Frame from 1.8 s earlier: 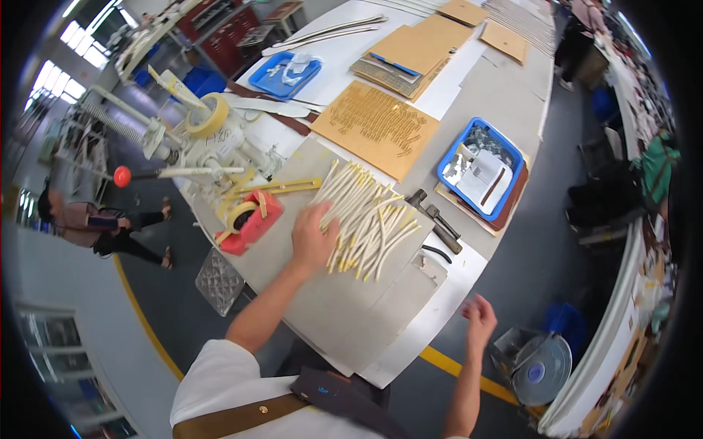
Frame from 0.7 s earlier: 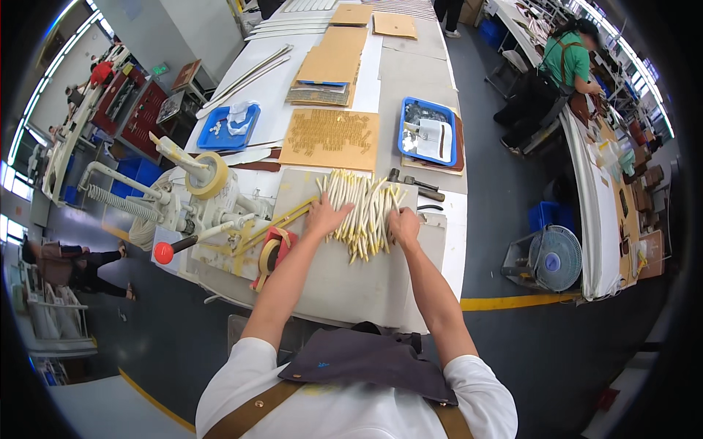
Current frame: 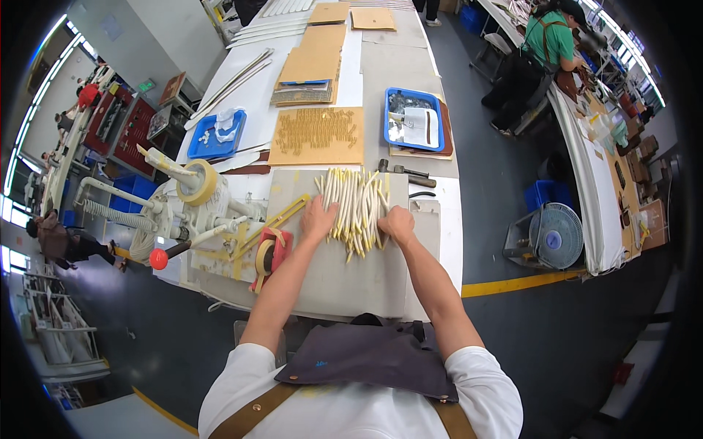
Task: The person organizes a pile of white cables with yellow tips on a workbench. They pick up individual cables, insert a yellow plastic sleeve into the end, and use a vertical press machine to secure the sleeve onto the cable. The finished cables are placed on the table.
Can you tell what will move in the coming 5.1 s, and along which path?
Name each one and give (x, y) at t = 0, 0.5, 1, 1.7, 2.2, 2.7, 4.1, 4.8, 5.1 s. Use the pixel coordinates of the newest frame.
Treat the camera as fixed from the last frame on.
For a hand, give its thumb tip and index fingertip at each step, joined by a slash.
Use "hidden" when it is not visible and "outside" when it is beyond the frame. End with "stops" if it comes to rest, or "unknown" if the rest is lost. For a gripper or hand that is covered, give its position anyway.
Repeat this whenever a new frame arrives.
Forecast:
pair of white cords with yellow tips: (383, 211) (394, 284) (424, 261) (417, 261) (418, 264) (392, 281) (385, 282) stops
pair of white cords with yellow tips: hidden hidden hidden (338, 194) (374, 264) (381, 277) (375, 288) stops
pair of white cords with yellow tips: hidden hidden hidden hidden hidden hidden (376, 200) (379, 303) (397, 280)
left hand: (335, 205)/(319, 196) (346, 208)/(340, 203) (348, 204)/(342, 201) (339, 201)/(336, 202) (363, 283)/(365, 270) (371, 297)/(369, 285) (331, 209)/(322, 201) (335, 205)/(328, 208) (331, 207)/(325, 210)
right hand: (385, 218)/(392, 218) (393, 277)/(386, 289) (415, 277)/(423, 281) (416, 274)/(424, 274) (413, 276)/(419, 276) (388, 291)/(396, 291) (368, 203)/(379, 197) (370, 305)/(374, 314) (389, 285)/(390, 296)

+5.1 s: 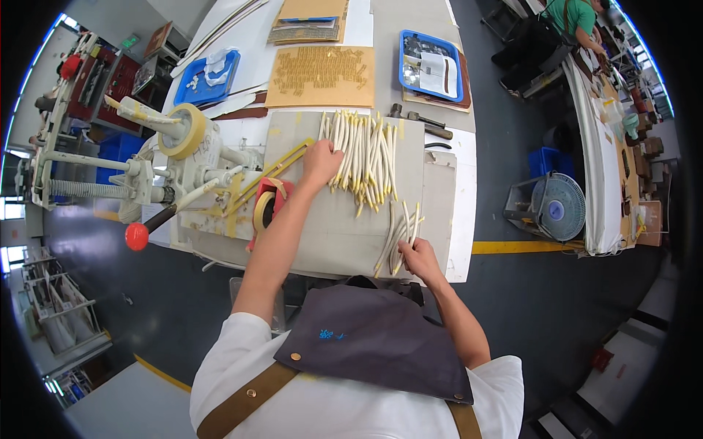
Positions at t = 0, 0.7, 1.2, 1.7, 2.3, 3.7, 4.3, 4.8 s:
pair of white cords with yellow tips: (408, 237) (390, 240) hidden hidden hidden hidden hidden hidden
white cord with yellow tips: (326, 148) (375, 236) (376, 244) hidden hidden hidden hidden hidden
white cord with yellow tips: hidden (392, 162) (409, 198) hidden hidden hidden hidden hidden
white cord with yellow tips: hidden (317, 144) (318, 141) (318, 146) (357, 244) (352, 244) hidden hidden
white cord with yellow tips: hidden hidden hidden hidden hidden (328, 145) (354, 238) (355, 238)
pair of white cords with yellow tips: hidden hidden hidden hidden hidden (392, 156) (403, 163) (387, 249)
left hand: (337, 153)/(330, 157) (371, 256)/(365, 248) (321, 153)/(310, 143) (318, 161)/(311, 158) (356, 266)/(349, 258) (333, 152)/(328, 152) (357, 260)/(348, 254) (357, 256)/(345, 255)
right hand: (400, 242)/(400, 253) (388, 168)/(395, 168) (401, 207)/(402, 214) (397, 180)/(402, 180) (391, 163)/(398, 168) (389, 167)/(397, 165) (400, 167)/(404, 175) (381, 254)/(383, 259)

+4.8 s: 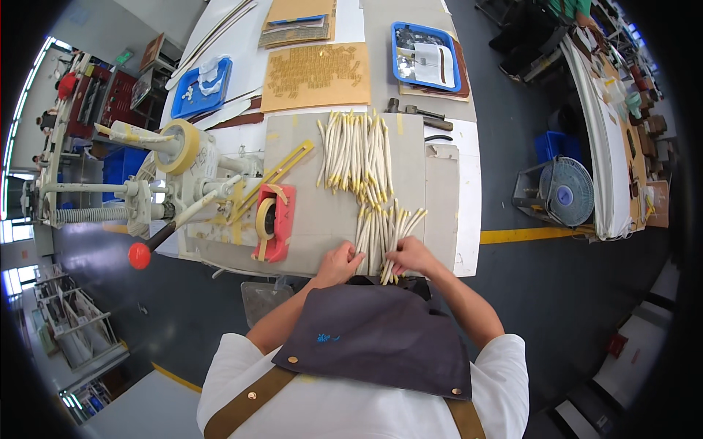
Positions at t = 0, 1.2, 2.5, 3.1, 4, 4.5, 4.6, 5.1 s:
white cord with yellow tips: hidden hidden (405, 163) (409, 161) (394, 152) (382, 186) (377, 210) hidden
white cord with yellow tips: hidden hidden (337, 168) (344, 221) (344, 246) stops
left hand: (363, 256)/(351, 255) (342, 163)/(336, 154) (332, 184)/(330, 171) (342, 249)/(338, 237) (339, 200)/(335, 199) (373, 171)/(362, 162) (371, 169)/(360, 161) (366, 168)/(359, 167)
right hand: (387, 253)/(390, 257) (398, 167)/(405, 175) (377, 189)/(386, 188) (397, 166)/(405, 176) (388, 171)/(396, 174) (378, 198)/(386, 206) (372, 226)/(380, 233) (391, 190)/(400, 189)

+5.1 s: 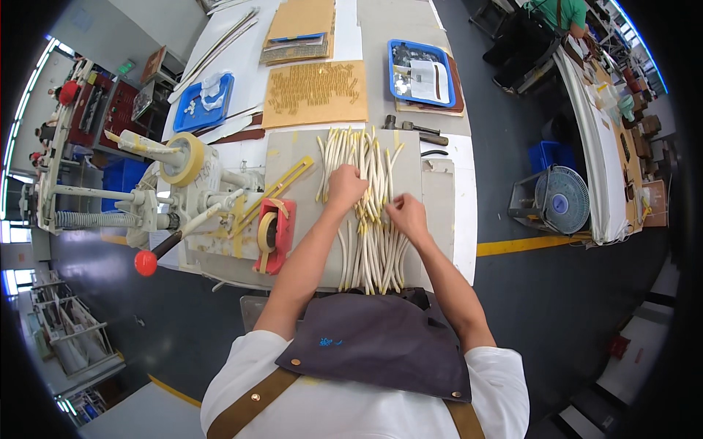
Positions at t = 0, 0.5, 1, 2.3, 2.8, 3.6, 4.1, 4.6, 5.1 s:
pair of white cords with yellow tips: (351, 165) (340, 233) (351, 250) (351, 255) (351, 255) hidden hidden hidden hidden
pair of white cords with yellow tips: (390, 176) (389, 173) (422, 194) hidden hidden hidden hidden hidden hidden
white cord with yellow tips: hidden hidden hidden (376, 168) (384, 187) (391, 256) hidden hidden hidden
pair of white cords with yellow tips: hidden hidden hidden hidden hidden (335, 172) (343, 231) (343, 257) (343, 257)
white cord with yellow tips: hidden hidden hidden hidden hidden hidden hidden (385, 168) (399, 180)
left hand: (364, 184)/(357, 183) (342, 256)/(335, 248) (369, 277)/(351, 279) (343, 168)/(329, 167) (340, 173)/(330, 170) (340, 177)/(336, 179) (349, 260)/(341, 256) (337, 199)/(326, 197) (323, 167)/(319, 165)
right hand: (389, 205)/(397, 203) (391, 178)/(396, 180) (416, 200)/(417, 205) (372, 168)/(384, 165) (378, 188)/(385, 196) (375, 285)/(390, 293) (388, 178)/(394, 177) (388, 180)/(392, 181) (408, 193)/(411, 202)

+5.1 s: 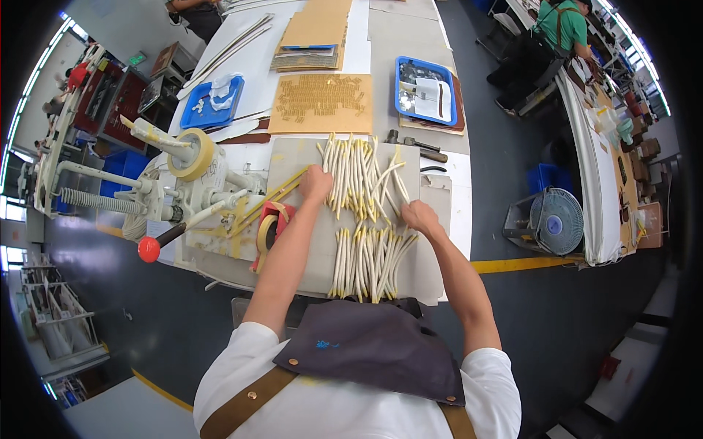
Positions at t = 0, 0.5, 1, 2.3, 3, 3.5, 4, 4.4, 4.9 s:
white cord with yellow tips: (400, 192) (379, 264) (367, 269) (368, 267) (368, 267) hidden hidden hidden hidden
white cord with yellow tips: (381, 184) (381, 184) (381, 184) (409, 170) hidden hidden hidden hidden hidden
white cord with yellow tips: (325, 162) (322, 166) (328, 209) (335, 267) hidden hidden hidden hidden hidden
white cord with yellow tips: hidden hidden hidden (326, 160) (327, 161) (326, 165) (331, 237) (330, 247) (329, 245)
pair of white cords with yellow tips: hidden hidden hidden hidden hidden (383, 178) (381, 191) (381, 214) (385, 226)
left hand: (327, 174)/(323, 173) (322, 177)/(321, 178) (326, 199)/(324, 197) (329, 189)/(321, 188) (333, 178)/(326, 175) (323, 184)/(321, 182) (334, 260)/(333, 252) (340, 253)/(329, 239) (379, 239)/(369, 233)
right hand: (407, 206)/(409, 215) (381, 274)/(376, 290) (372, 290)/(379, 304) (406, 176)/(410, 183) (385, 212)/(392, 206) (385, 198)/(393, 193) (387, 208)/(389, 211) (381, 230)/(381, 235) (376, 253)/(381, 257)

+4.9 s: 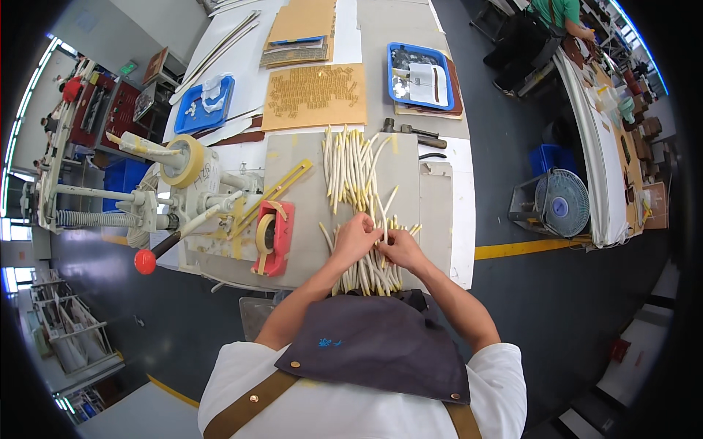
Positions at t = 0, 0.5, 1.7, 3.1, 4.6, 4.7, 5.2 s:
pair of white cords with yellow tips: (384, 217) (385, 247) hidden hidden hidden hidden hidden
pair of white cords with yellow tips: hidden hidden (341, 237) (337, 261) hidden hidden hidden
white cord with yellow tips: hidden hidden hidden (327, 192) (328, 236) (328, 236) hidden
pair of white cords with yellow tips: hidden hidden hidden hidden (380, 238) (377, 274) (379, 260)
white cord with yellow tips: hidden hidden hidden hidden (341, 170) (342, 171) (348, 211)
left hand: (380, 232)/(369, 226) (377, 238)/(375, 230) (341, 264)/(330, 253) (330, 223)/(325, 217) (340, 181)/(335, 180) (341, 180)/(334, 181) (348, 218)/(351, 215)
right hand: (377, 246)/(382, 249) (375, 279)/(376, 276) (368, 183)/(387, 167) (390, 262)/(404, 265) (380, 223)/(376, 236) (372, 271)/(368, 284) (370, 265)/(390, 271)

